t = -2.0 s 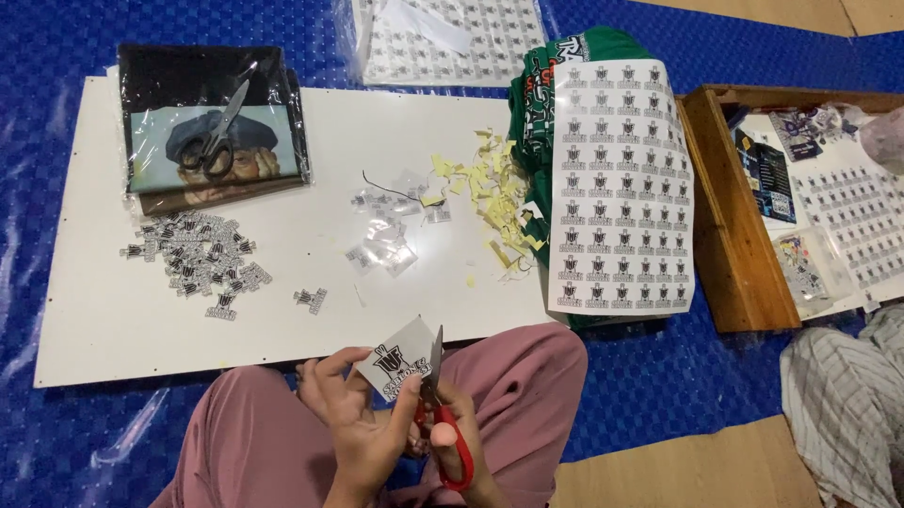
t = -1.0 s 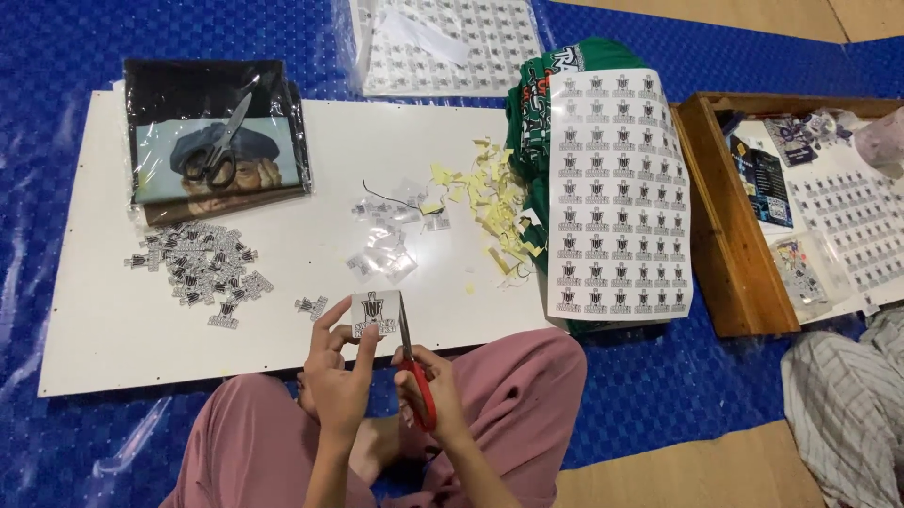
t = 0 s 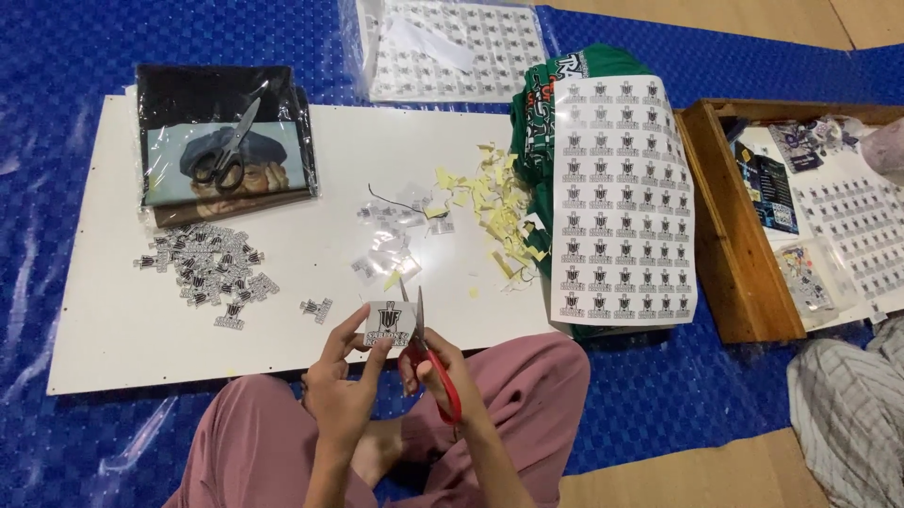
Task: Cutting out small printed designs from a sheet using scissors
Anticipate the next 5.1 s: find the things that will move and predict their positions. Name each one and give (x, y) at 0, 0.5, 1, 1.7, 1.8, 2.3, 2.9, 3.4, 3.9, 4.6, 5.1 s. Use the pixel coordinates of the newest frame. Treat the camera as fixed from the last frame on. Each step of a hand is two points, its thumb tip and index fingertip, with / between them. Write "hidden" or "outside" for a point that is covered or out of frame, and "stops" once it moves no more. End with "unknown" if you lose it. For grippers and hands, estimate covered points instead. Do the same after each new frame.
small printed logo sticker: (390, 323) (377, 322) (393, 326) (381, 327) (383, 333) (386, 353) (389, 365) (388, 369) stops
red-handled scissors: (425, 354) (434, 352) (414, 370) (444, 356) (424, 380) (425, 406) (428, 410) stops
left hand: (390, 344)/(366, 308) (381, 346)/(356, 308) (395, 347)/(374, 312) (386, 349)/(337, 310) (392, 357)/(353, 322) (396, 378)/(360, 351) (400, 389)/(367, 372) (400, 392)/(368, 374) stops
right hand: (424, 369)/(395, 344) (428, 360)/(402, 331) (418, 382)/(388, 356) (432, 361)/(418, 333) (413, 398)/(398, 363) (427, 434)/(386, 388) (434, 444)/(387, 402) (442, 448)/(391, 402) (444, 448)/(395, 414) (444, 450)/(389, 398) (439, 448)/(390, 403)

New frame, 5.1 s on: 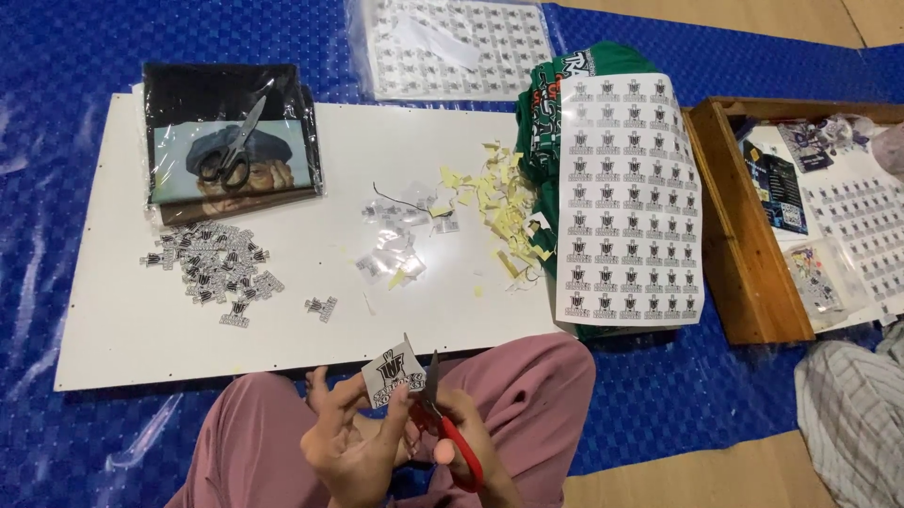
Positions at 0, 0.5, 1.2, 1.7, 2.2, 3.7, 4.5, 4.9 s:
small printed logo sticker: (391, 374) (393, 379) (393, 375) (390, 369) (404, 351) (409, 359) (415, 363) (417, 366)
left hand: (404, 395)/(372, 378) (404, 398)/(374, 387) (403, 398)/(366, 374) (390, 393)/(356, 362) (401, 382)/(398, 395) (408, 391)/(407, 399) (417, 391)/(416, 400) (417, 392)/(418, 402)
right hand: (442, 448)/(394, 402) (445, 448)/(398, 414) (450, 449)/(401, 415) (429, 450)/(407, 434) (431, 453)/(393, 415) (439, 455)/(401, 415) stops

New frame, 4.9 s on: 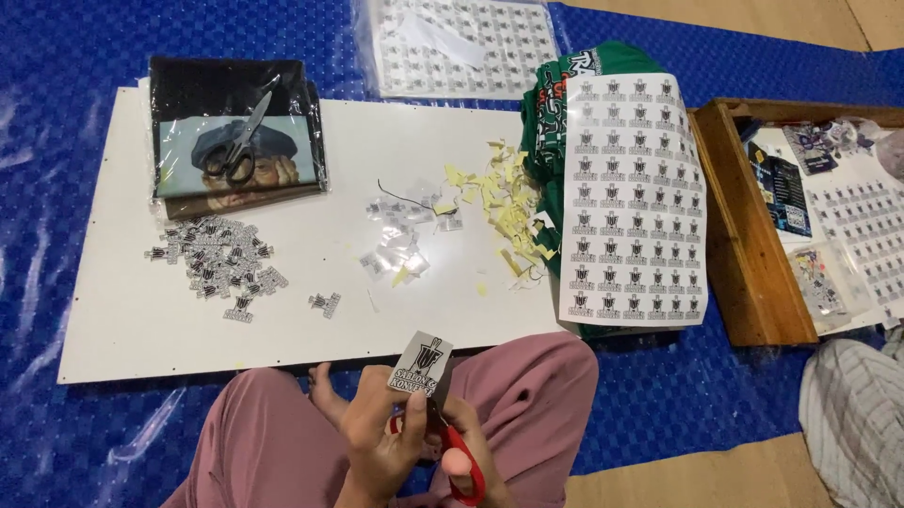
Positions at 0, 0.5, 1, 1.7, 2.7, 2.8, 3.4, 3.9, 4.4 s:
right hand: (447, 452)/(410, 414) (446, 455)/(409, 415) (429, 418)/(410, 420) (460, 457)/(410, 432) (442, 462)/(410, 423) (456, 463)/(410, 421) (451, 463)/(412, 418) (457, 464)/(407, 411) (461, 463)/(412, 426)

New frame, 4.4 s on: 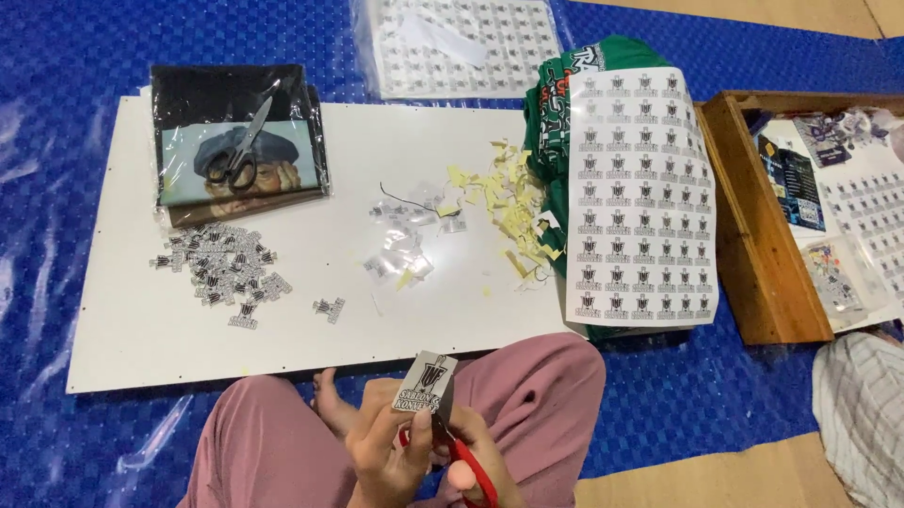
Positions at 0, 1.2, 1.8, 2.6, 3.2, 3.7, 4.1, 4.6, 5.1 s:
left hand: (429, 411)/(427, 407) (429, 412)/(432, 397) (426, 415)/(431, 396) (425, 421)/(420, 434) (421, 419)/(414, 433) stops
right hand: (464, 471)/(416, 432) (468, 478)/(416, 413) (476, 490)/(411, 423) (478, 492)/(428, 432) (474, 481)/(428, 462) (486, 486)/(417, 460) (484, 479)/(423, 464) (470, 472)/(412, 456) (473, 477)/(416, 452)

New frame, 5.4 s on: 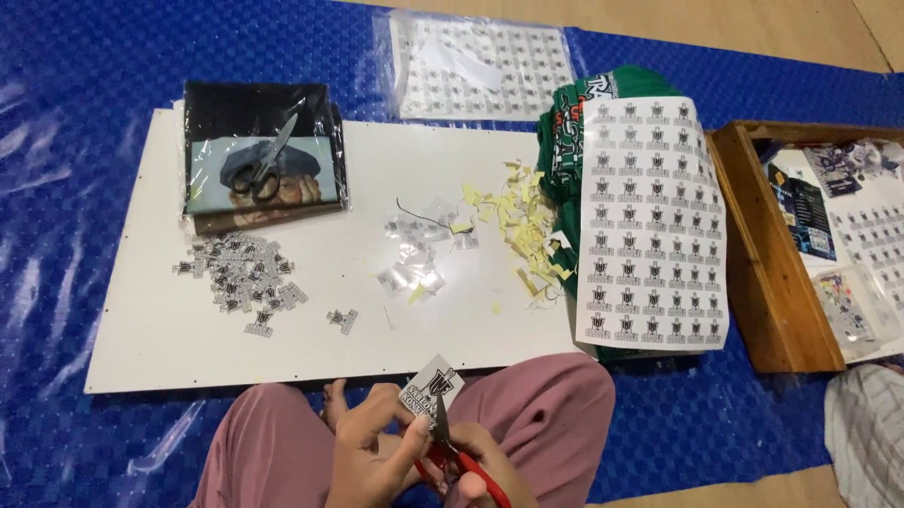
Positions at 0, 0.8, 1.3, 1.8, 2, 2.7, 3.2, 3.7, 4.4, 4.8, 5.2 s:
small printed logo sticker: (431, 388) (410, 417) (412, 423) (410, 421) (409, 423) (409, 423) (407, 424) (405, 418) (405, 426) (406, 426) (414, 435)
left hand: (425, 426)/(415, 440) (429, 433)/(439, 401) (432, 430)/(441, 400) (435, 430)/(432, 397) (433, 430)/(430, 399) (435, 431)/(432, 410) (431, 434)/(434, 408) (421, 427)/(420, 398) (422, 437)/(425, 411) (422, 436)/(427, 403) (432, 441)/(439, 426)
right hand: (488, 488)/(413, 440) (492, 480)/(416, 434) (483, 480)/(421, 451) (482, 480)/(420, 456) (473, 480)/(416, 454) (462, 483)/(415, 444) (464, 488)/(412, 447) (474, 486)/(408, 439) (480, 498)/(407, 454) (475, 488)/(411, 450) (474, 492)/(435, 434)

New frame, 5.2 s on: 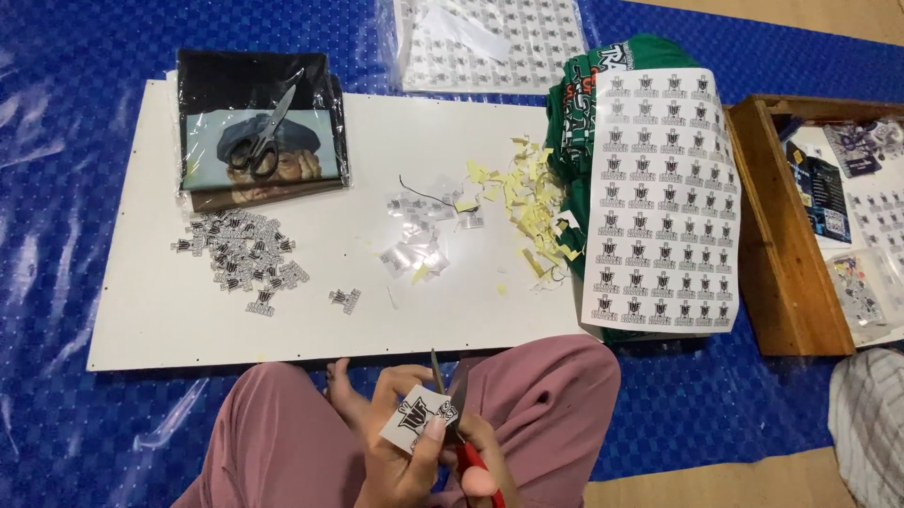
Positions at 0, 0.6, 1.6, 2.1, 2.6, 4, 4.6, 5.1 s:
small printed logo sticker: (417, 418) (411, 416) (415, 412) (412, 398) (417, 368) (426, 382) stops
left hand: (435, 424)/(442, 409) (429, 423)/(436, 403) (430, 419)/(428, 388) (424, 408)/(414, 373) (412, 386)/(419, 369) (437, 402)/(441, 389) (431, 397)/(443, 381) (432, 395)/(440, 380)
right hand: (476, 475)/(439, 415) (480, 482)/(430, 416) (473, 472)/(415, 421) (474, 469)/(416, 415) (463, 466)/(417, 432) (467, 465)/(418, 412) (465, 458)/(416, 404) (470, 473)/(429, 399)

